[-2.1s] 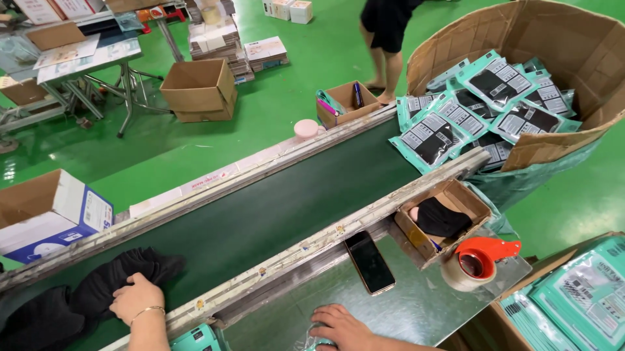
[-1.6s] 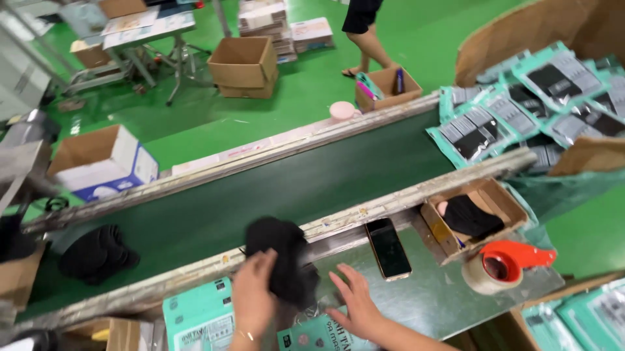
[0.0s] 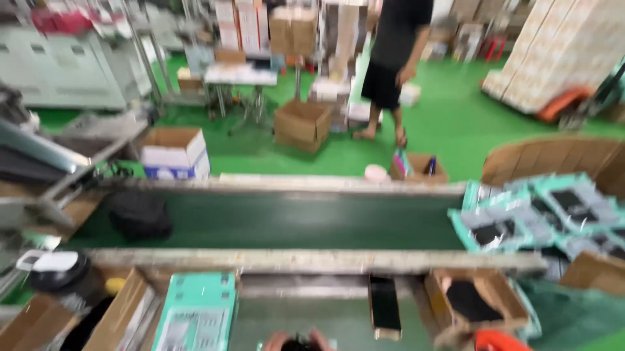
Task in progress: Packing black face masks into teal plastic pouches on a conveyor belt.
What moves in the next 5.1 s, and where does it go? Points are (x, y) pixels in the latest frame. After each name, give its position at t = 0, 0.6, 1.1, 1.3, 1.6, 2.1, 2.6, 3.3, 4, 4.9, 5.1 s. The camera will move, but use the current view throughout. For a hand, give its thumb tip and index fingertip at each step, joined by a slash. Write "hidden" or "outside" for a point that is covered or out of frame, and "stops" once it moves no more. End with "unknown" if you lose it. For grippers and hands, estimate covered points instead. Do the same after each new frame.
stack of black face masks: (298, 344) outside outside outside outside hidden hidden (318, 314) (290, 336) outside outside
teal plastic pouch: (197, 314) (197, 314) (197, 314) (197, 314) (197, 314) (197, 314) (198, 338) (258, 335) (276, 350) outside outside
left hand: (303, 345)/(300, 323) outside/(280, 333) (203, 327)/(185, 308) (205, 323)/(185, 305) (211, 307)/(204, 296) (205, 313)/(189, 299) (205, 319)/(196, 319) outside (267, 328)/(269, 330) outside outside/(281, 348)
right hand: outside/(299, 345) (299, 320)/(298, 309) outside/(281, 343) outside/(281, 340) outside/(286, 344) unknown

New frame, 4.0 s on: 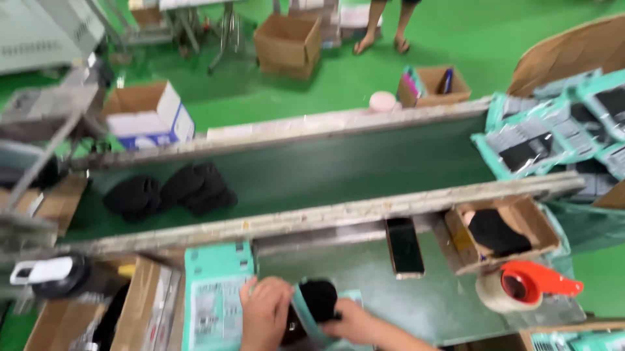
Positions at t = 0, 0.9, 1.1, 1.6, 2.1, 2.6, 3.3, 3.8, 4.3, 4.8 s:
stack of black face masks: (312, 306) (310, 339) (311, 336) (311, 329) (583, 169) outside hidden hidden hidden hidden
stack of black face masks: (198, 188) (198, 188) (198, 188) (198, 188) (198, 188) (198, 188) (198, 188) (266, 181) (342, 285) (340, 305)
teal plastic pouch: (301, 320) (319, 330) (325, 329) (326, 326) (566, 169) outside hidden hidden hidden hidden
left hand: (288, 290)/(290, 292) (313, 320)/(305, 310) (309, 315)/(305, 305) (293, 313)/(292, 308) (298, 304)/(294, 291) (332, 319)/(322, 296) (319, 283)/(308, 260) (294, 202)/(274, 175) (314, 285)/(329, 272) (326, 308)/(318, 275)
right hand: (319, 329)/(310, 313) (325, 337)/(320, 325) (323, 324)/(318, 300) (322, 323)/(333, 314) (526, 200)/(513, 196) (563, 204)/(575, 191) (452, 246)/(445, 244) (334, 319)/(329, 301) (345, 286)/(348, 256) (345, 306)/(342, 281)

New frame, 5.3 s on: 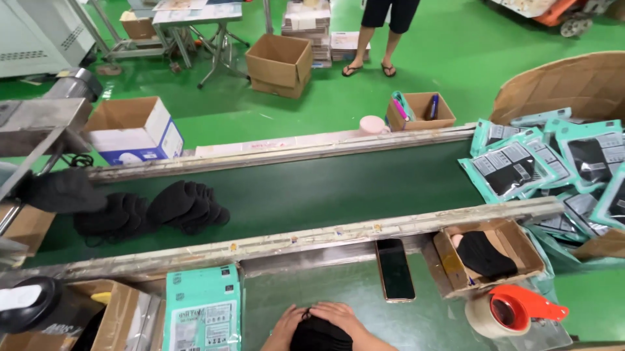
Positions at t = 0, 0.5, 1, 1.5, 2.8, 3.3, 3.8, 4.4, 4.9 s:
stack of black face masks: (320, 333) (326, 322) (332, 307) (330, 296) (311, 315) (299, 337) hidden hidden outside
teal plastic pouch: (203, 311) (203, 311) (196, 327) (235, 307) (289, 344) (300, 327) (319, 338) (314, 339) outside
left hand: (301, 332)/(305, 312) (207, 295)/(199, 292) (210, 300)/(199, 302) (277, 331)/(282, 321) (286, 310)/(285, 311) (292, 305)/(289, 305) (316, 333)/(312, 326) (315, 333)/(309, 328) (308, 336)/(303, 333)
right hand: (329, 338)/(315, 314) (322, 317)/(314, 302) (339, 320)/(337, 303) (319, 319)/(316, 315) (320, 341)/(313, 329) (326, 334)/(314, 324) (321, 332)/(325, 327) stops

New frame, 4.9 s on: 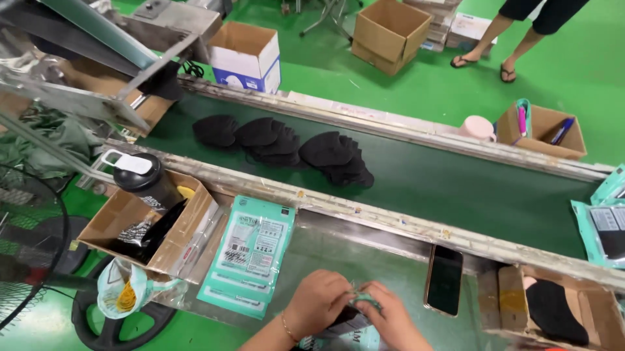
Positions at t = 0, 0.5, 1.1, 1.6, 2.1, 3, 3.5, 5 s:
stack of black face masks: (344, 316) (329, 300) hidden hidden hidden hidden hidden hidden
stack of black face masks: (335, 158) (335, 158) (335, 158) (337, 155) (353, 280) (364, 284) (370, 288) (354, 286)
teal plastic pouch: (350, 322) (343, 298) hidden hidden hidden hidden hidden hidden
teal plastic pouch: (253, 246) (253, 246) (253, 246) (253, 246) (253, 246) (253, 246) (260, 238) (340, 304)
left hand: (351, 298)/(347, 294) (337, 279)/(333, 274) (348, 184)/(333, 157) (340, 172)/(344, 164) (339, 292)/(341, 259) (263, 220)/(258, 215) (261, 219)/(255, 213) (333, 267)/(333, 259)
right hand: (358, 304)/(359, 298) (364, 306)/(373, 302) (392, 306)/(397, 293) (364, 310)/(371, 292) (352, 305)/(373, 267) (358, 296)/(361, 276) (363, 296)/(369, 284) (332, 311)/(333, 292)

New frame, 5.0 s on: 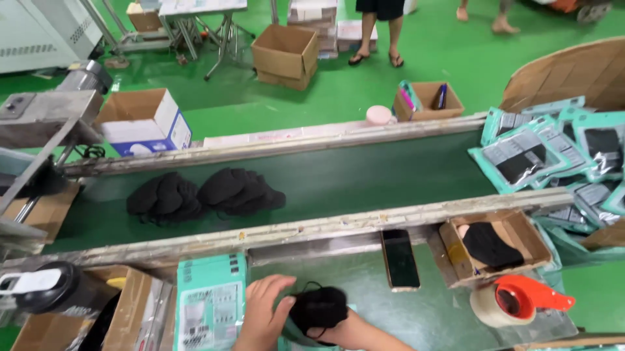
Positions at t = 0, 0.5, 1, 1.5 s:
stack of black face masks: (318, 308) (308, 304) (292, 329) (303, 343)
teal plastic pouch: (298, 336) (299, 327) (311, 315) (321, 331)
left hand: (293, 299)/(291, 291) (270, 302)/(268, 299) (280, 306)/(279, 301) (303, 316)/(300, 307)
right hand: (310, 342)/(305, 322) (314, 331)/(313, 321) (320, 337)/(317, 324) (321, 322)/(328, 313)

